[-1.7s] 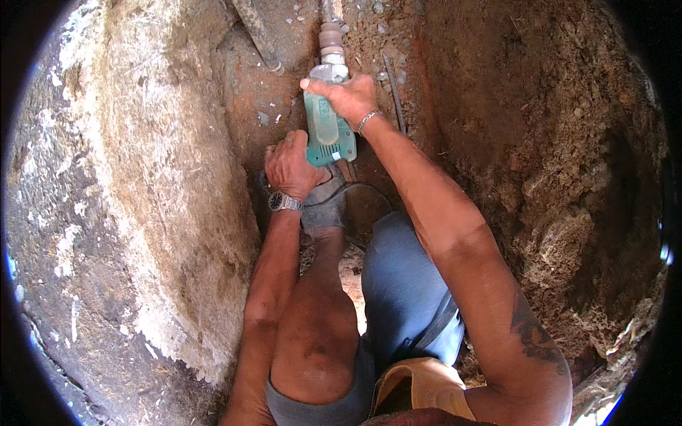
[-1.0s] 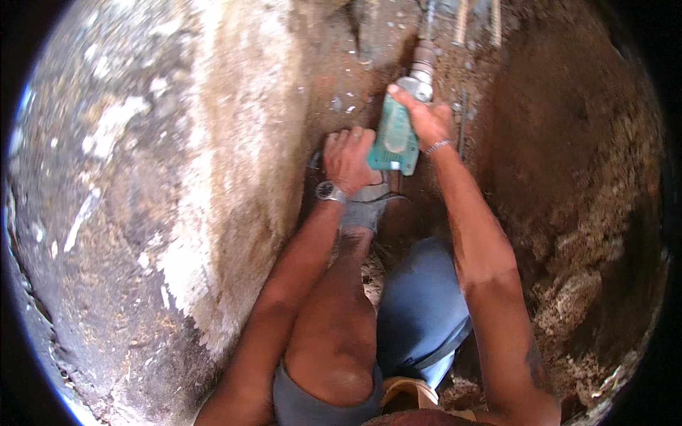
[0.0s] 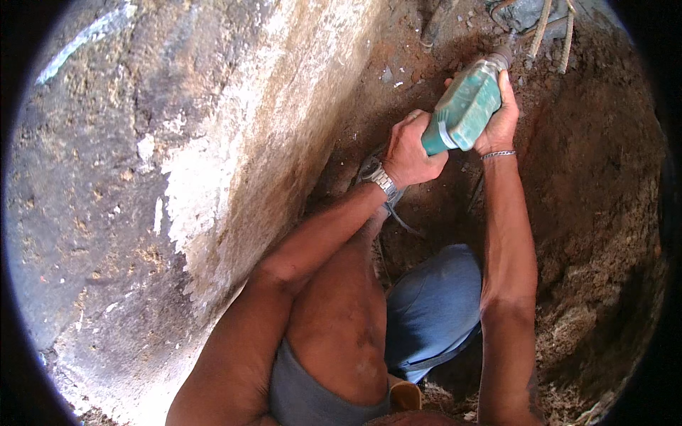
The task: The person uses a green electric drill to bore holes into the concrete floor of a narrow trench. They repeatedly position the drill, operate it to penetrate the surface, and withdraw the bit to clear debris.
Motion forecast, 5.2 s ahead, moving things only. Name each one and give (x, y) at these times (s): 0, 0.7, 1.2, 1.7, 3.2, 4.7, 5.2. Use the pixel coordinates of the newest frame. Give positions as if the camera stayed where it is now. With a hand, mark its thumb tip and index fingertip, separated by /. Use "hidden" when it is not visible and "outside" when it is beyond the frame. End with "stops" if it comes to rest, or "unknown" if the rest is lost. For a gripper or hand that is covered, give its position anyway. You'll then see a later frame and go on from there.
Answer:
green electric drill: (468, 104) (433, 113) (441, 118) (439, 121) (455, 130) (463, 114) (464, 117)
left hand: (442, 143)/(435, 127) (434, 160)/(446, 143) (444, 169)/(458, 153) (444, 170)/(456, 153) (462, 182)/(473, 164) (456, 134)/(452, 125) (459, 123)/(459, 125)
right hand: (503, 70)/(472, 67) (441, 69)/(449, 77) (453, 78)/(459, 83) (448, 82)/(456, 83) (458, 90)/(465, 92) (450, 115)/(489, 112) (461, 182)/(478, 163)

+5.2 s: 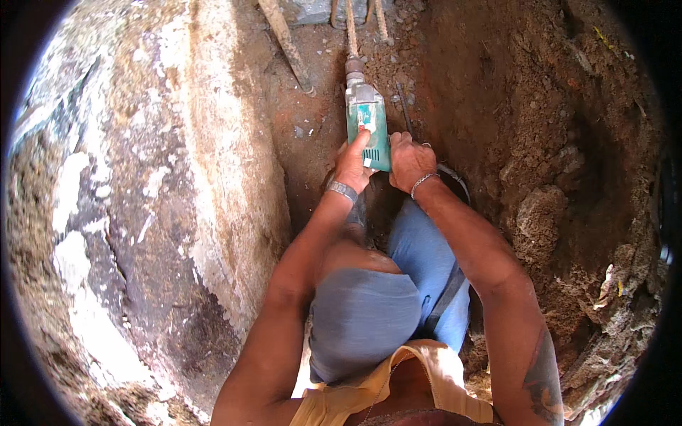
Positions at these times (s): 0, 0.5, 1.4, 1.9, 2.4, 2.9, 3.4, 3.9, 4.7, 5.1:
left hand: (364, 131)/(371, 129) (367, 132)/(369, 129) (361, 127)/(370, 126) (363, 126)/(368, 125) (356, 146)/(366, 143) (361, 127)/(369, 128) (366, 127)/(371, 126) (367, 131)/(373, 129) (363, 123)/(373, 126) (367, 125)/(376, 127)
right hand: (398, 169)/(399, 147) (399, 170)/(399, 151) (396, 171)/(397, 149) (396, 169)/(396, 148) (398, 179)/(394, 162) (398, 164)/(396, 145) stops

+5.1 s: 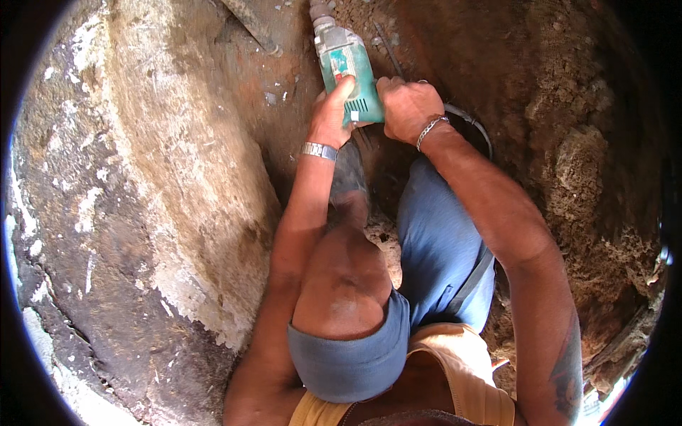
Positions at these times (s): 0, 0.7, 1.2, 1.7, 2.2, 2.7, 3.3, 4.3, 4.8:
left hand: (345, 75)/(357, 77) (353, 75)/(365, 76) (357, 80)/(361, 79) (360, 87)/(361, 84) (353, 86)/(354, 80) (343, 82)/(346, 81) (344, 80)/(348, 80) (347, 78)/(353, 78) (350, 77)/(353, 77)
right hand: (393, 118)/(388, 95) (333, 61)/(375, 15) (396, 131)/(396, 93) (408, 118)/(397, 96) (402, 117)/(392, 94) (385, 117)/(381, 101) (388, 120)/(384, 99) (392, 116)/(387, 94) (393, 117)/(389, 95)

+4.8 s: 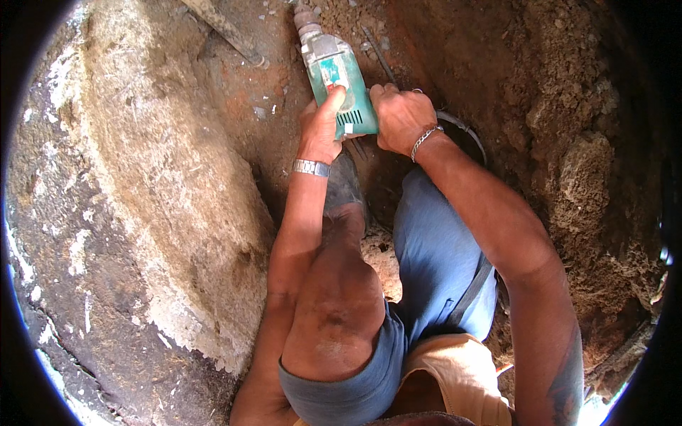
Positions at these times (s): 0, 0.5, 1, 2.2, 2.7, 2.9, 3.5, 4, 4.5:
green electric drill: (336, 78) (338, 78) (339, 79) (334, 78) (328, 92) (314, 109) (514, 143) (535, 203) (476, 144)
left hand: (341, 87)/(345, 86) (341, 88)/(346, 88) (344, 92)/(347, 88) (342, 84)/(345, 83) (331, 85)/(335, 87) (327, 104)/(327, 102) unknown
right hand: (388, 126)/(383, 103) (386, 133)/(383, 105) (390, 128)/(385, 105) (387, 125)/(381, 101) (387, 144)/(380, 113) (382, 170)/(377, 138) (431, 316)/(467, 282) (414, 280)/(427, 270) (364, 217)/(370, 199)

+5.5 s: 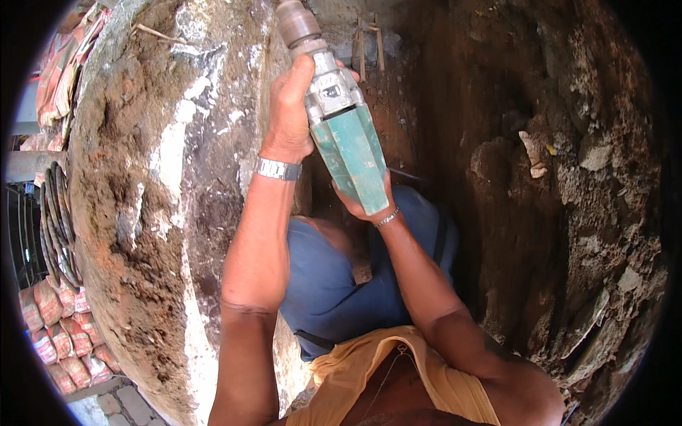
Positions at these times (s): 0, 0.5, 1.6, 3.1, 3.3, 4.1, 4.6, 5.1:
green electric drill: (343, 133) (362, 115) (402, 151) (415, 189) (416, 189) (418, 187) (414, 183) (415, 165)
left hand: (297, 54)/(339, 64) (305, 49)/(347, 55) (376, 121)/(388, 136) (364, 39)/(362, 40) (359, 38)/(361, 38) (364, 49)/(362, 50) (399, 148)/(382, 171) (408, 122)/(414, 132)
right hand: (336, 186)/(337, 165) (370, 171)/(371, 155) (411, 194)/(405, 177) (420, 225)/(410, 212) (421, 224)/(410, 212) (423, 221)/(412, 210) (418, 220)/(407, 205) (403, 208)/(401, 188)

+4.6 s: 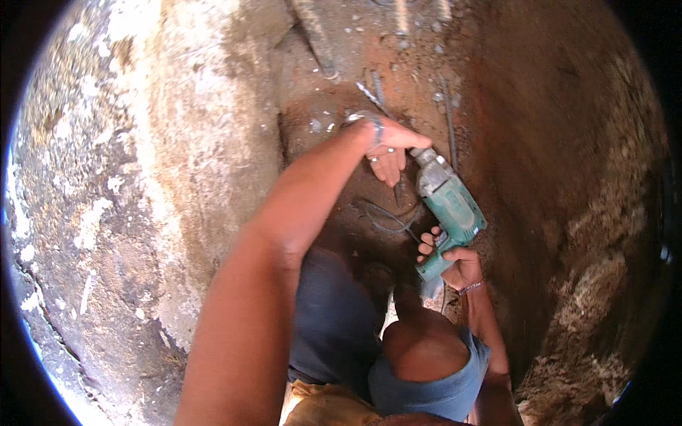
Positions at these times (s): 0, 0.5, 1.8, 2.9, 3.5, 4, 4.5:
green electric drill: (448, 198) (459, 183) (423, 136) (441, 129) stops
left hand: (433, 144)/(397, 165) (454, 108)/(461, 124) (434, 80)/(426, 92) (451, 76)/(442, 86) stops
right hand: (450, 256)/(435, 228) (437, 252)/(435, 214) (397, 172)/(398, 156) (430, 167)/(416, 149) stops

